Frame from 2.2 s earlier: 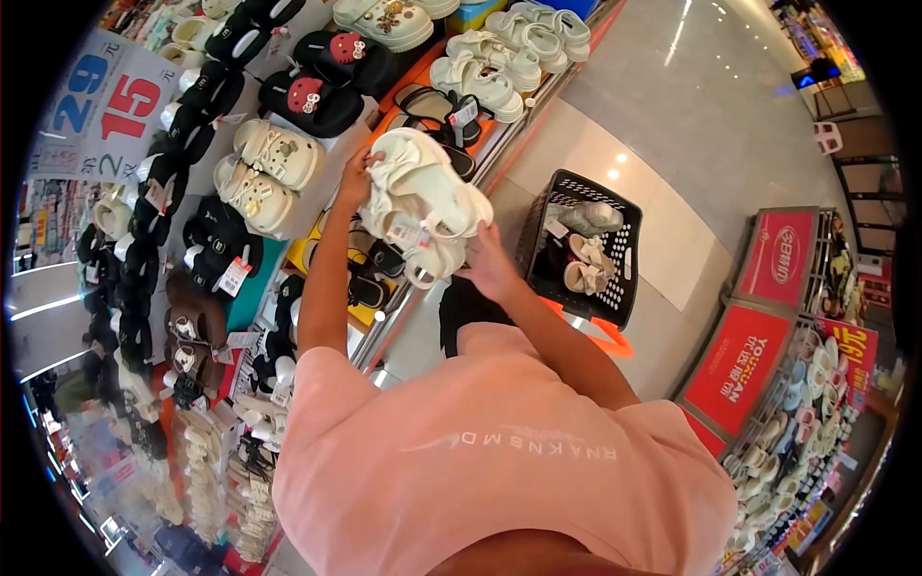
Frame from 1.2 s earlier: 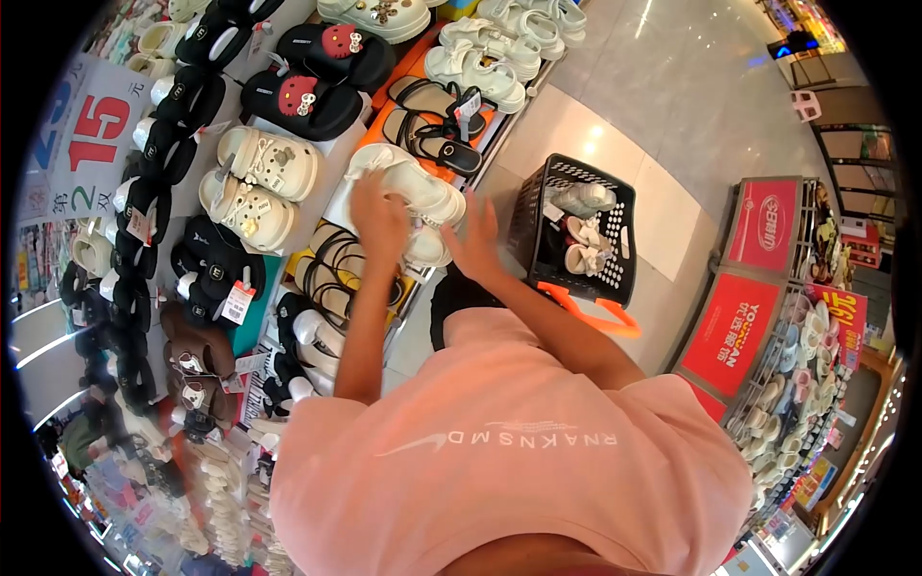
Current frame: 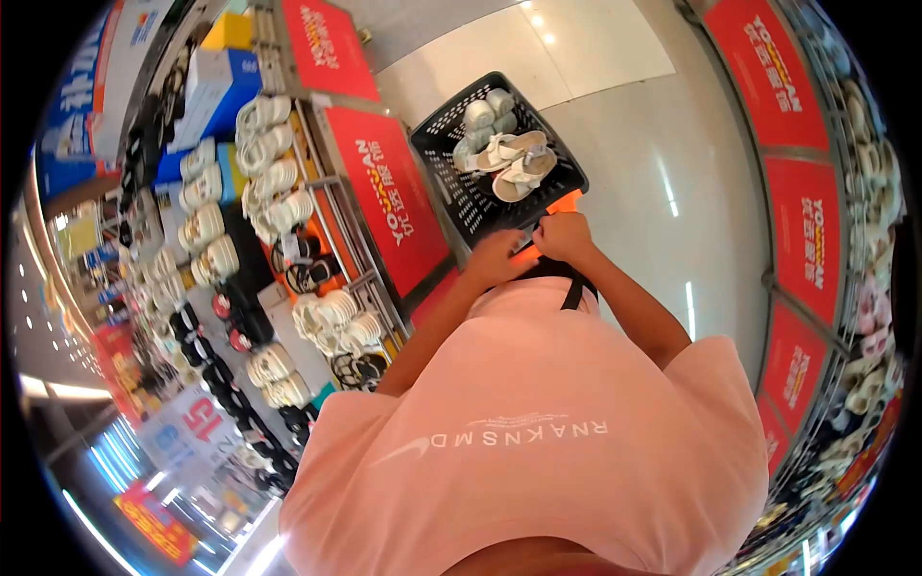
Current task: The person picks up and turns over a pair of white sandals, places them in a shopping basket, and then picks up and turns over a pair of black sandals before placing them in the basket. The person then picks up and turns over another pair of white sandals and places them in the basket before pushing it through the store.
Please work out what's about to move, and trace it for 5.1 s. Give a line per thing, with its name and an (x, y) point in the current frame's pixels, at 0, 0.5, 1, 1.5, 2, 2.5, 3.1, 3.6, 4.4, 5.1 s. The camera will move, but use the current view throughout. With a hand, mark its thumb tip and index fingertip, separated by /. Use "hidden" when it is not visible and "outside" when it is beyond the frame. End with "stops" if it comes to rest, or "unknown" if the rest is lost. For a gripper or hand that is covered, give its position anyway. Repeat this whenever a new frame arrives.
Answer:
black shopping basket with orange handle: (498, 161) (486, 142) (470, 109) (453, 89) (433, 60) (416, 32) (384, 6) stops
pair of black slides with red cartoon cats: hidden hidden hidden hidden hidden hidden hidden hidden (393, 7) (406, 22)
pair of beige sandals with white bows: (516, 164) (516, 164) (516, 164) (516, 164) (516, 164) (516, 164) (516, 164) (439, 37) (408, 13) outside
left hand: (533, 264)/(524, 242) (526, 226)/(516, 221) (492, 182)/(480, 178) (464, 141)/(457, 142) (440, 102)/(433, 104) (418, 59)/(411, 65) (397, 16)/(395, 22) outside (376, 3)/(383, 9) (396, 19)/(392, 30)
right hand: (539, 231)/(550, 235) (524, 200)/(532, 208) (485, 151)/(496, 161) (464, 118)/(478, 127) (432, 74)/(446, 82) (414, 36)/(427, 44) (386, 2)/(402, 7) (410, 6)/(418, 2) outside (403, 24)/(414, 22)

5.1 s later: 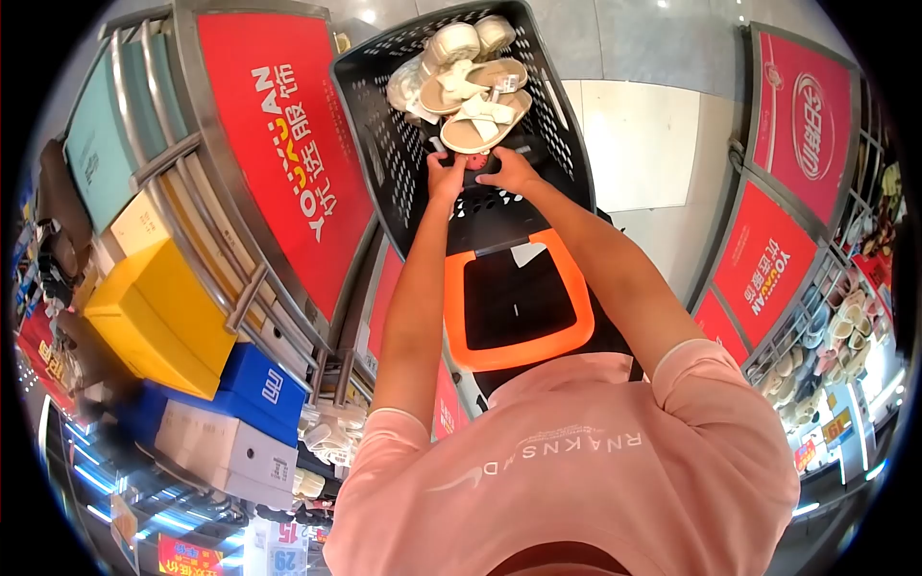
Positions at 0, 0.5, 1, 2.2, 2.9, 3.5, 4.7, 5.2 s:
black shopping basket with orange handle: (468, 137) (468, 137) (468, 137) (468, 137) (468, 137) (468, 137) (420, 112) (462, 108)
pair of black slides with red cartoon cats: (481, 167) (499, 198) (464, 246) (182, 477) (139, 423) (107, 367) (119, 375) (119, 375)
left hand: (466, 156)/(446, 156) (442, 168)/(418, 170) (382, 308)/(362, 283) (295, 495)/(262, 476) (250, 533)/(209, 485) (175, 415)/(124, 401) (525, 353)/(500, 309) (516, 342)/(504, 323)
right hand: (478, 180)/(491, 160) (507, 244)/(516, 213) (542, 324)/(541, 307) outside (200, 568)/(143, 533) (89, 445)/(95, 444) (572, 282)/(580, 259) (530, 288)/(543, 252)

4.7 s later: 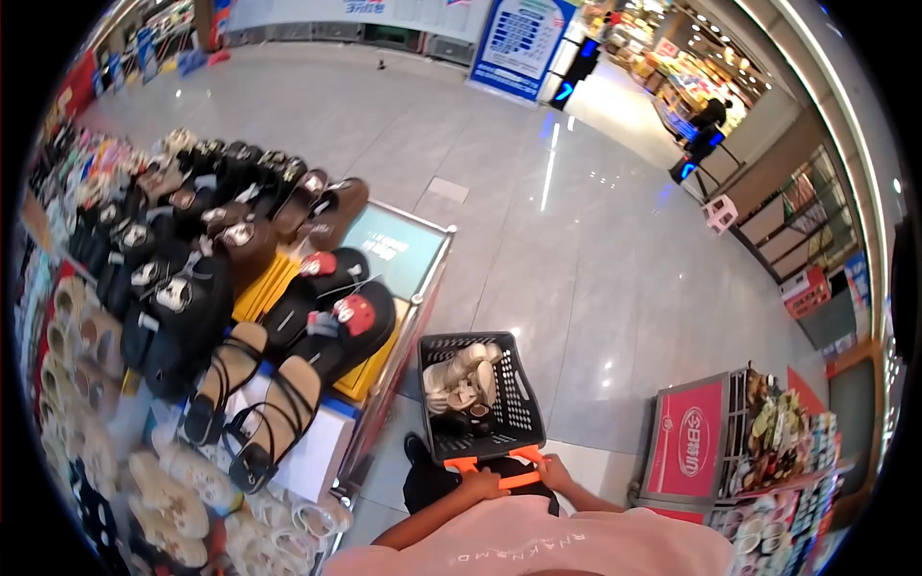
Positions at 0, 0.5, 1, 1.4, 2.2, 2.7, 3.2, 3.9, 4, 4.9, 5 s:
black shopping basket with orange handle: (478, 395) (495, 404) (515, 393) (518, 357) (533, 277) (536, 248) (519, 229) (499, 206) (498, 203) (486, 210) (486, 210)
left hand: (506, 495)/(492, 479) (495, 500)/(490, 490) (505, 477)/(496, 468) (509, 423)/(505, 415) (540, 328)/(536, 324) (558, 290)/(549, 289) (556, 262)/(549, 263) (551, 233)/(543, 234) (553, 233)/(543, 235) (499, 213)/(499, 218) (470, 234)/(470, 235)
right hand: (535, 461)/(536, 462) (511, 471)/(511, 472) (526, 447)/(522, 449) (527, 417)/(527, 424) (562, 318)/(562, 328) (571, 275)/(573, 281) (563, 249)/(565, 255) (552, 221)/(555, 224) (552, 218)/(554, 222) (525, 215)/(530, 218) (510, 211)/(515, 215)

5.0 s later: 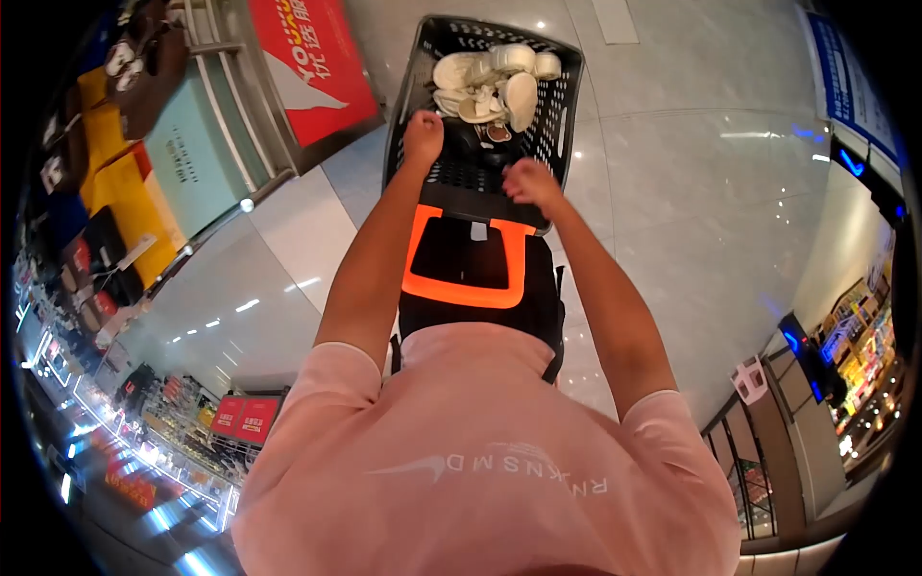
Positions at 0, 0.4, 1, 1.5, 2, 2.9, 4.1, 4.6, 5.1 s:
pair of beige sandals with white bows: (504, 104) (507, 107) (513, 119) (488, 158) (500, 157) (347, 272) (186, 198) (180, 169) (187, 167)
left hand: (437, 120)/(436, 121) (485, 122)/(475, 104) (501, 116)/(483, 105) (467, 159)/(471, 157) (474, 241)/(482, 230) (320, 392)/(310, 383) (173, 267)/(170, 264) (154, 248)/(154, 240) (161, 191)/(151, 184)
right hand: (502, 170)/(507, 177) (509, 95)/(532, 88) (510, 121)/(532, 109) (494, 171)/(503, 167) (551, 280)/(531, 236) (371, 397)/(352, 368) (159, 237)/(164, 220) (178, 161)/(183, 130) (178, 159)/(185, 122)

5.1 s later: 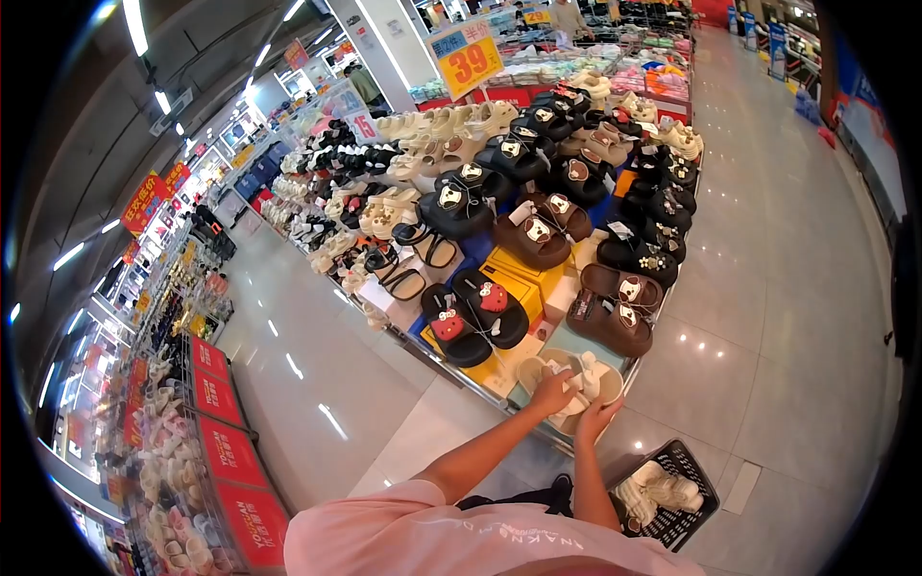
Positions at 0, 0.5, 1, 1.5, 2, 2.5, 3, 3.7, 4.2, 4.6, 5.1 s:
black shopping basket with orange handle: (661, 497) (661, 497) (648, 508) (635, 521) (639, 540) (653, 537) (667, 512) (698, 459) (727, 419) (748, 387) (758, 348)
left hand: (576, 389)/(572, 373) (564, 378)/(560, 361) (453, 506)/(452, 503) outside (518, 571)/(521, 556) outside/(591, 574) (604, 573)/(607, 564) (667, 537)/(666, 529) (704, 485)/(703, 478) (731, 439)/(727, 432) (749, 389)/(745, 386)
right hand: (603, 397)/(622, 390) (596, 394)/(609, 382) (612, 551)/(621, 550) (598, 574)/outside outside outside outside/(620, 575) (669, 540)/(677, 539) (713, 490)/(718, 489) (744, 440)/(747, 439) (762, 393)/(764, 394)

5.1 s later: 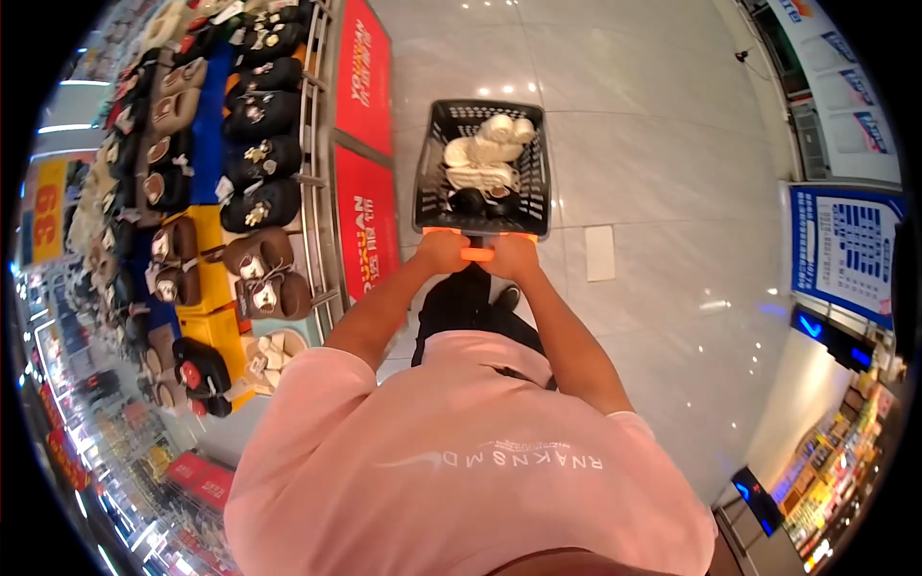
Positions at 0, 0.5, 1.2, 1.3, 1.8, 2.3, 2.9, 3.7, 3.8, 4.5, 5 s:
black shopping basket with orange handle: (483, 168) (459, 103) (471, 36) (473, 26) outside outside outside outside outside outside outside
left hand: (467, 259)/(463, 252) (471, 185)/(467, 184) (472, 113)/(467, 118) (467, 94)/(459, 98) (446, 39)/(442, 43) outside outside outside outside outside outside
right hand: (485, 262)/(494, 255) (492, 186)/(502, 183) (495, 108)/(497, 109) (490, 85)/(494, 88) (463, 34)/(470, 38) outside outside outside outside outside outside

